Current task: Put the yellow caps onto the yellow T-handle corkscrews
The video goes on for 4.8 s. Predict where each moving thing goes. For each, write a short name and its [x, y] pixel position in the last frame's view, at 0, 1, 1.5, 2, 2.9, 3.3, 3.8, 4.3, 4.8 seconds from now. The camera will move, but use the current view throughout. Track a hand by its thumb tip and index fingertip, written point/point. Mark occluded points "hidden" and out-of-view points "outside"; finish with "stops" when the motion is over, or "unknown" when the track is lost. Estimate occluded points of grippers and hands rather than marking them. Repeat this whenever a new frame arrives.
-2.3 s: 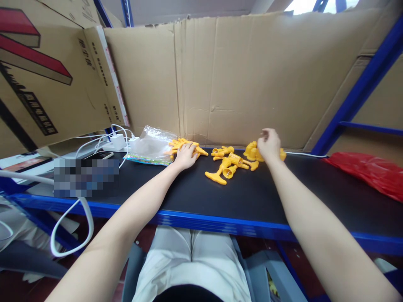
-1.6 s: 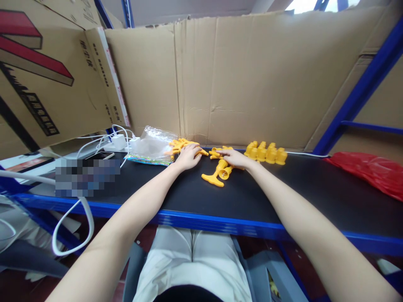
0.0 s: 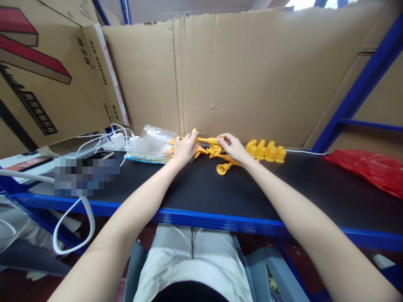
yellow T-handle corkscrew: [196, 138] [198, 144] [197, 145] [195, 144] [189, 140] [191, 146] [191, 146] hidden hidden
yellow corkscrew cap: [214, 141] [216, 145] [215, 146] [224, 143] [227, 144] [245, 133] [278, 150] [274, 156] [273, 156]
left hand: [196, 142]/[198, 135] [201, 148]/[201, 143] [199, 149]/[200, 143] [194, 146]/[194, 145] [191, 149]/[196, 143] [198, 155]/[198, 147] [198, 156]/[200, 149] [198, 155]/[202, 151] [200, 158]/[200, 150]
right hand: [218, 139]/[217, 140] [218, 145]/[215, 144] [215, 148]/[214, 146] [223, 146]/[220, 142] [225, 146]/[224, 144] [240, 135]/[244, 132] [270, 149]/[277, 144] [271, 157]/[270, 150] [244, 145]/[247, 146]

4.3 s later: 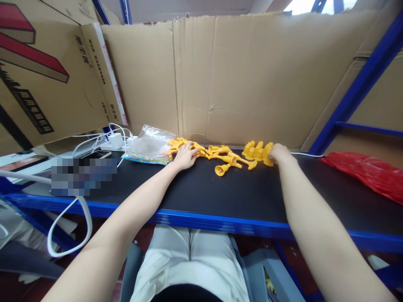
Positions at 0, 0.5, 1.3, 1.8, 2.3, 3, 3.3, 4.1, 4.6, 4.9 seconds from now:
yellow T-handle corkscrew: [214, 156] [214, 156] [204, 147] [199, 149] [201, 149] [199, 148] [199, 148] [197, 145] [186, 139] [186, 143]
yellow corkscrew cap: [227, 159] [227, 159] [222, 143] [217, 149] [217, 149] [216, 149] [216, 149] [216, 147] [239, 139] [261, 147]
left hand: [197, 155]/[200, 152] [198, 159]/[198, 151] [205, 153]/[207, 140] [202, 151]/[202, 144] [203, 152]/[204, 145] [201, 152]/[202, 145] [201, 151]/[202, 144] [198, 149]/[200, 146] [189, 148]/[190, 141] [193, 151]/[191, 143]
right hand: [269, 158]/[268, 152] [242, 146]/[245, 147] [224, 146]/[223, 143] [216, 151]/[215, 148] [217, 150]/[215, 147] [214, 151]/[213, 148] [216, 150]/[213, 147] [220, 147]/[214, 146] [236, 141]/[240, 139] [258, 151]/[264, 148]

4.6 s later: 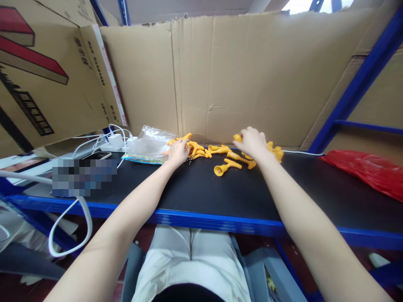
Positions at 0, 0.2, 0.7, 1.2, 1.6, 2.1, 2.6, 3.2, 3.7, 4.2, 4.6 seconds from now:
yellow corkscrew cap: [239, 138] [261, 146] [263, 152] [265, 159] hidden hidden hidden hidden hidden hidden hidden
yellow T-handle corkscrew: [251, 164] [251, 164] [251, 164] [251, 164] [251, 164] [251, 164] [212, 149] [193, 140] [193, 140] [199, 149] [200, 149]
yellow corkscrew cap: [234, 155] [234, 155] [234, 155] [234, 155] [234, 155] [234, 152] [227, 137] [216, 138] [215, 139] [215, 150] [215, 149]
left hand: [188, 148]/[190, 141] [192, 151]/[190, 143] [189, 155]/[193, 145] [194, 153]/[192, 145] [196, 151]/[196, 145] [201, 157]/[202, 155] [210, 154]/[213, 141] [197, 145]/[198, 136] [195, 145]/[196, 136] [200, 153]/[202, 144] [203, 154]/[204, 145]
right hand: [235, 141]/[240, 138] [257, 150]/[263, 147] unknown

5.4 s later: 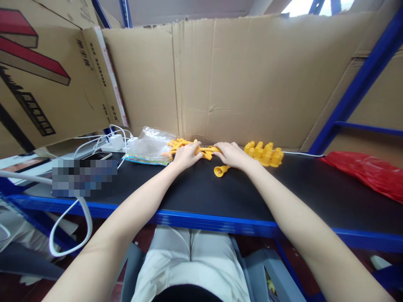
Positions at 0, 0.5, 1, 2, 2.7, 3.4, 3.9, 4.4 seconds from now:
yellow T-handle corkscrew: [197, 148] [189, 145] [183, 140] [185, 143] hidden hidden hidden hidden
yellow corkscrew cap: [216, 149] [242, 149] [260, 157] hidden hidden hidden hidden hidden
yellow T-handle corkscrew: [232, 164] [232, 164] [232, 164] [232, 164] [222, 158] [202, 151] stops
yellow corkscrew cap: [220, 171] [220, 171] [220, 171] [220, 171] [237, 167] [218, 151] stops
left hand: [200, 152]/[201, 144] [191, 150]/[190, 148] [186, 149]/[189, 143] [190, 153]/[192, 145] [196, 154]/[195, 147] [203, 154]/[206, 147] stops
right hand: [215, 152]/[214, 149] [240, 151]/[242, 148] [262, 158]/[260, 154] [227, 155]/[230, 160] [228, 164]/[225, 160] [214, 152]/[213, 151] [218, 154]/[216, 149] [217, 155]/[215, 151]

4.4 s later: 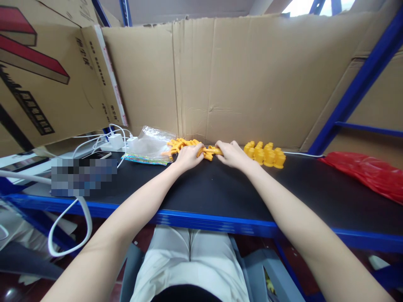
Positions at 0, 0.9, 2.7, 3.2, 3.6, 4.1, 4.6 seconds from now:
yellow T-handle corkscrew: [201, 150] [200, 150] [189, 146] [190, 147] hidden hidden hidden
yellow corkscrew cap: [218, 151] [217, 151] [247, 149] [252, 157] hidden hidden hidden
left hand: [201, 154]/[203, 148] [201, 154]/[202, 148] [191, 151]/[194, 145] [200, 157]/[198, 145] [199, 156]/[199, 151] [203, 158]/[203, 149] [202, 157]/[203, 155]
right hand: [217, 155]/[215, 150] [215, 152]/[216, 153] [242, 151]/[245, 148] [252, 156]/[251, 150] [228, 152]/[228, 147] [219, 158]/[218, 150] [225, 158]/[223, 150]

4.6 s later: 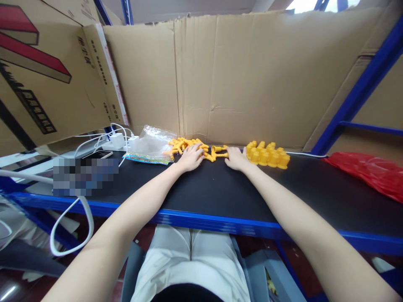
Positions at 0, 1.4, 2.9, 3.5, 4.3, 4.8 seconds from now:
yellow T-handle corkscrew: [213, 154] [201, 148] [200, 147] [199, 152] [194, 150] [191, 147]
yellow corkscrew cap: [227, 155] [217, 149] [217, 149] [216, 148] [241, 151] [252, 157]
left hand: [203, 157]/[204, 155] [203, 152]/[204, 145] [201, 153]/[202, 146] [202, 158]/[200, 160] [196, 153]/[195, 148] [195, 149]/[193, 146]
right hand: [226, 158]/[225, 150] [216, 153]/[215, 148] [215, 151]/[214, 149] [216, 147]/[212, 148] [236, 154]/[239, 150] unknown

